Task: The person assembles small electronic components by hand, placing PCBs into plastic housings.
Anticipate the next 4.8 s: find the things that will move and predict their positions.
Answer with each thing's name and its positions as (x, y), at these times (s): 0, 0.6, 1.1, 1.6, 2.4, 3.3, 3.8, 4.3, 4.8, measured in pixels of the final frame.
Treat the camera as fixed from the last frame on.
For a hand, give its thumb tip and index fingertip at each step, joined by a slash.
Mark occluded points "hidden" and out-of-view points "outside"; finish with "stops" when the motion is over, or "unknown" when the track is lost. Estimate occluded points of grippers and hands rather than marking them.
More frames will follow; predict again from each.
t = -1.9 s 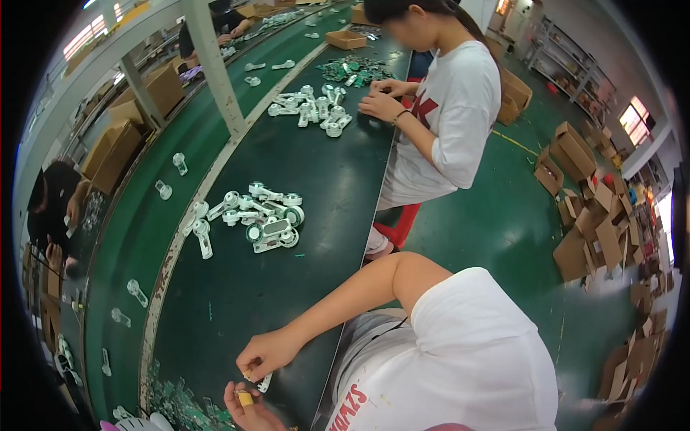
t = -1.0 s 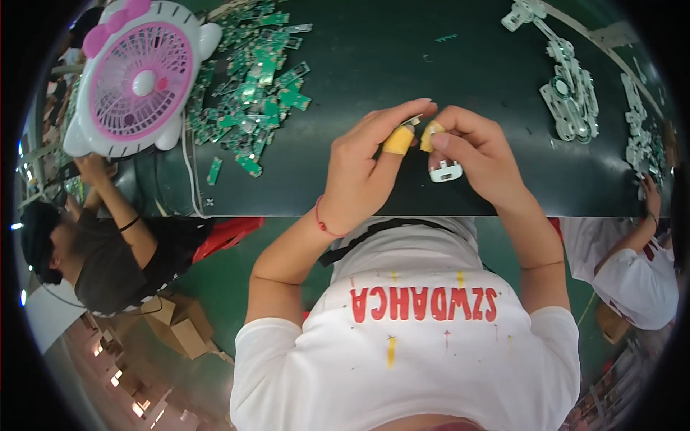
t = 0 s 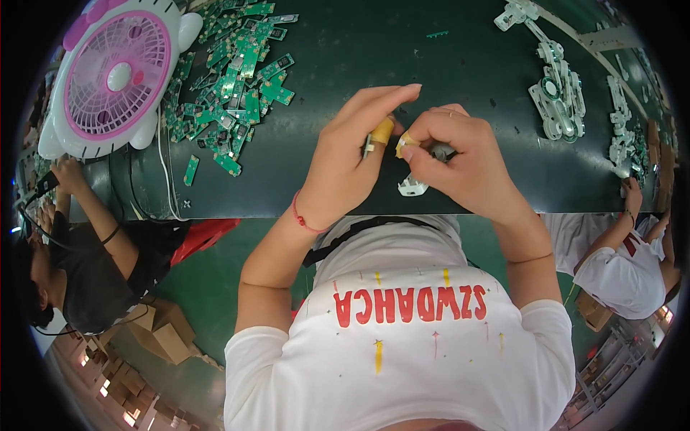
white plastic mini fan housing: (420, 175) (421, 181) (416, 181) (416, 185) (404, 165) (397, 114) (398, 111) (391, 95) outside
small green circuit board: (370, 143) (390, 157) (391, 155) (394, 146) (399, 131) (407, 137) (405, 134) (401, 130) hidden
left hand: (378, 135)/(417, 92) (389, 147)/(434, 85) (393, 147)/(422, 68) (394, 151)/(415, 73) (402, 137)/(420, 114) (393, 105)/(379, 52) (386, 96)/(386, 55) (412, 97)/(361, 37) (405, 96)/(378, 42)
right hand: (406, 151)/(411, 148) (410, 164)/(417, 159) (404, 163)/(406, 158) (405, 160)/(405, 153) (420, 150)/(412, 141) (408, 137)/(407, 109) (408, 129)/(409, 104) (398, 120)/(392, 117) outside

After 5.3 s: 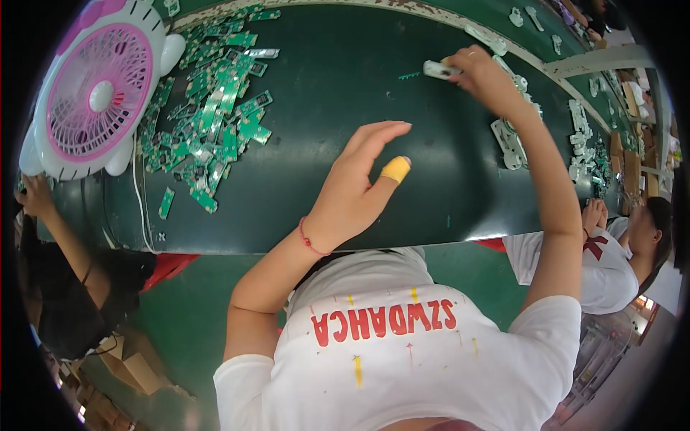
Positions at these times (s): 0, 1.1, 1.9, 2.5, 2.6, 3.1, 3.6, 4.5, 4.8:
white plastic mini fan housing: (446, 71) (378, 176) (424, 233) (417, 226) (419, 226) (415, 225) (416, 231) (393, 205) (386, 191)
small green circuit board: hidden hidden (379, 184) (372, 185) (372, 188) (377, 171) (389, 182) (400, 152) (391, 170)
left hand: (390, 165)/(403, 123) (274, 149)/(298, 116) (377, 192)/(388, 174) (372, 189)/(391, 167) (374, 192)/(389, 175) (360, 183)/(395, 152) (360, 189)/(403, 152) (374, 171)/(403, 166) (377, 173)/(385, 145)
right hand: (458, 77)/(449, 62) (389, 167)/(383, 156) (402, 188)/(396, 194) (397, 190)/(392, 197) (397, 191)/(392, 198) (396, 189)/(393, 195) (402, 194)/(397, 206) (404, 180)/(407, 175) (400, 189)/(399, 176)

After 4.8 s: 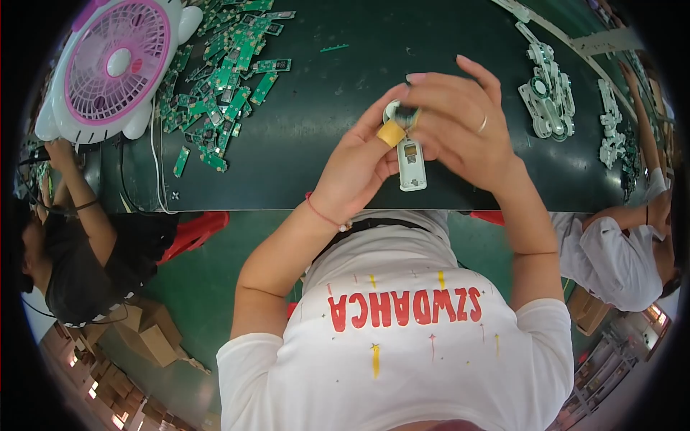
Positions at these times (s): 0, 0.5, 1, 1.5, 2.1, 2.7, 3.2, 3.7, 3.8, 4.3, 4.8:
white plastic mini fan housing: (406, 149) (394, 118) (397, 116) (396, 115) (375, 105) outside outside hidden hidden hidden hidden
small green circuit board: (408, 115) (427, 151) (407, 137) (404, 138) (390, 136) hidden hidden hidden hidden hidden hidden
white plastic mini fan housing: hidden hidden hidden hidden hidden outside outside (420, 105) (423, 116) (417, 134) (406, 151)
small green circuit board: (264, 87) (264, 87) (264, 87) (264, 87) (264, 87) (264, 87) (264, 87) (264, 87) (264, 87) (267, 77) (390, 109)
left hand: (395, 124)/(405, 98) (388, 119)/(371, 61) (388, 111)/(379, 53) (384, 110)/(385, 56) (404, 100)/(358, 41) (396, 102)/(386, 57) (403, 115)/(410, 77) (426, 136)/(415, 82) (423, 147)/(414, 92) (259, 92)/(266, 66) (385, 133)/(385, 87)
right hand: (418, 137)/(417, 121) (425, 145)/(413, 114) (409, 132)/(408, 110) (405, 132)/(411, 111) (391, 119)/(387, 127) outside outside (429, 111)/(424, 95) (420, 132)/(424, 111) (426, 120)/(419, 118) (407, 129)/(398, 122)

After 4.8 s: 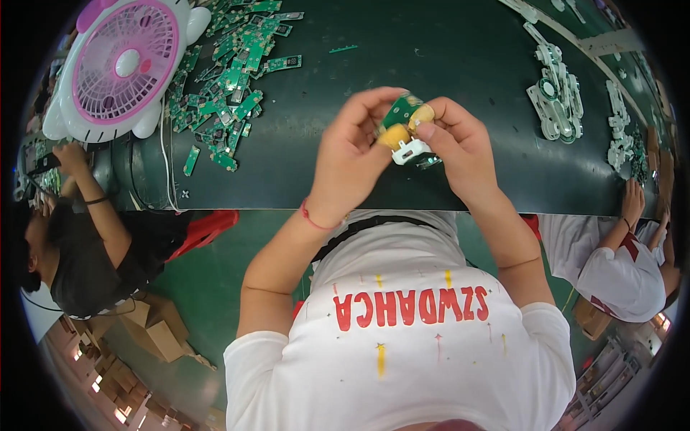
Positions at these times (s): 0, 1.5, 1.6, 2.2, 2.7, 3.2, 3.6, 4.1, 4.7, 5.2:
white plastic mini fan housing: (415, 153) (408, 142) (405, 131) (396, 137) (395, 119) (388, 110) (387, 108) (382, 101) (396, 80) (389, 78)
small green circuit board: (400, 112) (398, 100) (405, 96) (418, 117) (426, 132) (397, 134) (394, 133) (392, 122) hidden hidden
left hand: (394, 135)/(395, 89) (382, 129)/(380, 61) (378, 131)/(368, 76) (394, 127)/(391, 81) (391, 124)/(390, 64) (378, 105)/(370, 51) (377, 95)/(371, 50) (374, 97)/(363, 53) (391, 107)/(383, 85) (381, 101)/(379, 89)
right hand: (416, 132)/(407, 124) (418, 119)/(413, 121) (419, 126)/(418, 117) (430, 120)/(414, 102) (428, 130)/(418, 101) (407, 129)/(407, 105) (402, 128)/(406, 103) (391, 123)/(397, 105) (404, 112)/(406, 98) (399, 105)/(401, 87)

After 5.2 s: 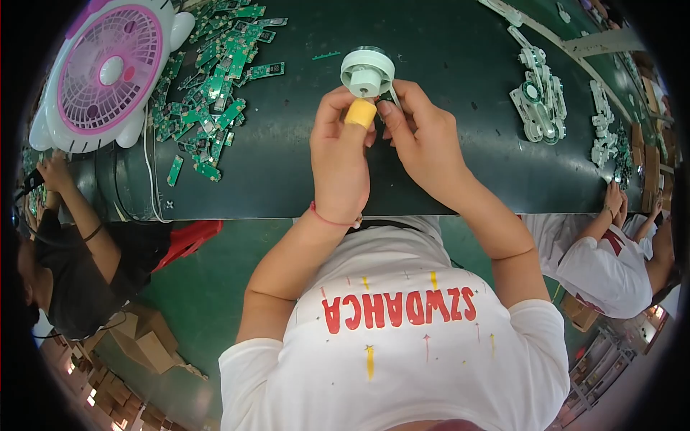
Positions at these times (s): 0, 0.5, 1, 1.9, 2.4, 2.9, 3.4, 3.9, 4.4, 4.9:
white plastic mini fan housing: (371, 84) (377, 108) (373, 122) (341, 99) (364, 117) (367, 121) (368, 84) (360, 88) (360, 87) (360, 96)
small green circuit board: hidden (386, 136) (388, 154) (363, 123) (374, 148) (377, 154) (371, 100) (365, 107) (364, 105) (361, 96)
left hand: (362, 108)/(360, 95) (354, 104)/(338, 55) (362, 108)/(355, 57) (350, 118)/(319, 59) (354, 99)/(344, 42) (342, 75)/(345, 34) (338, 50)/(364, 47) (331, 40)/(358, 39) (331, 40)/(358, 38) (326, 39)/(362, 46)
right hand: (381, 111)/(383, 92) (382, 123)/(360, 127) (376, 133)/(393, 102) (390, 122)/(406, 96) (371, 140)/(359, 139) (369, 141)/(358, 142) (367, 86)/(341, 118) (349, 87)/(344, 118) (353, 85)/(345, 124) (353, 80)/(339, 110)

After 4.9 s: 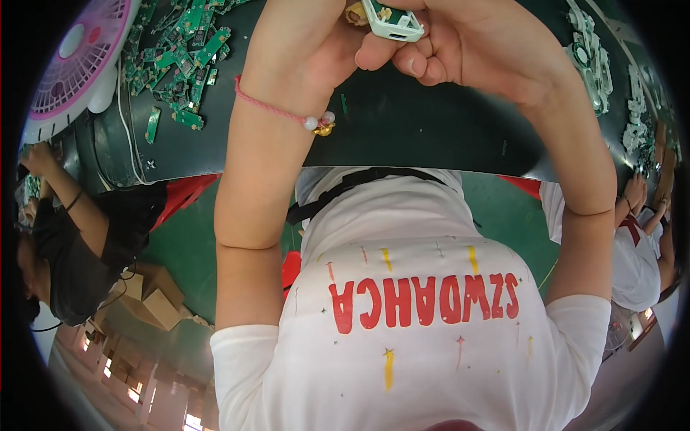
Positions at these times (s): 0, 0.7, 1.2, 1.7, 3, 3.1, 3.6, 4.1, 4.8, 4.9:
white plastic mini fan housing: (390, 15) (394, 29) (391, 15) (378, 6) (434, 55) (414, 48) (417, 60) (418, 75) (404, 68) (406, 71)
small green circuit board: (391, 15) (394, 27) (397, 32) (390, 45) (429, 108) (411, 99) (410, 101) (404, 121) (398, 114) (397, 117)
right hand: outside/(360, 30) outside/(354, 48) (388, 1)/(353, 46) (406, 32)/outside (436, 56)/(482, 37) (396, 69)/(451, 16) (421, 122)/(399, 21) (400, 156)/(346, 71) (400, 151)/(358, 103) (399, 161)/(354, 104)

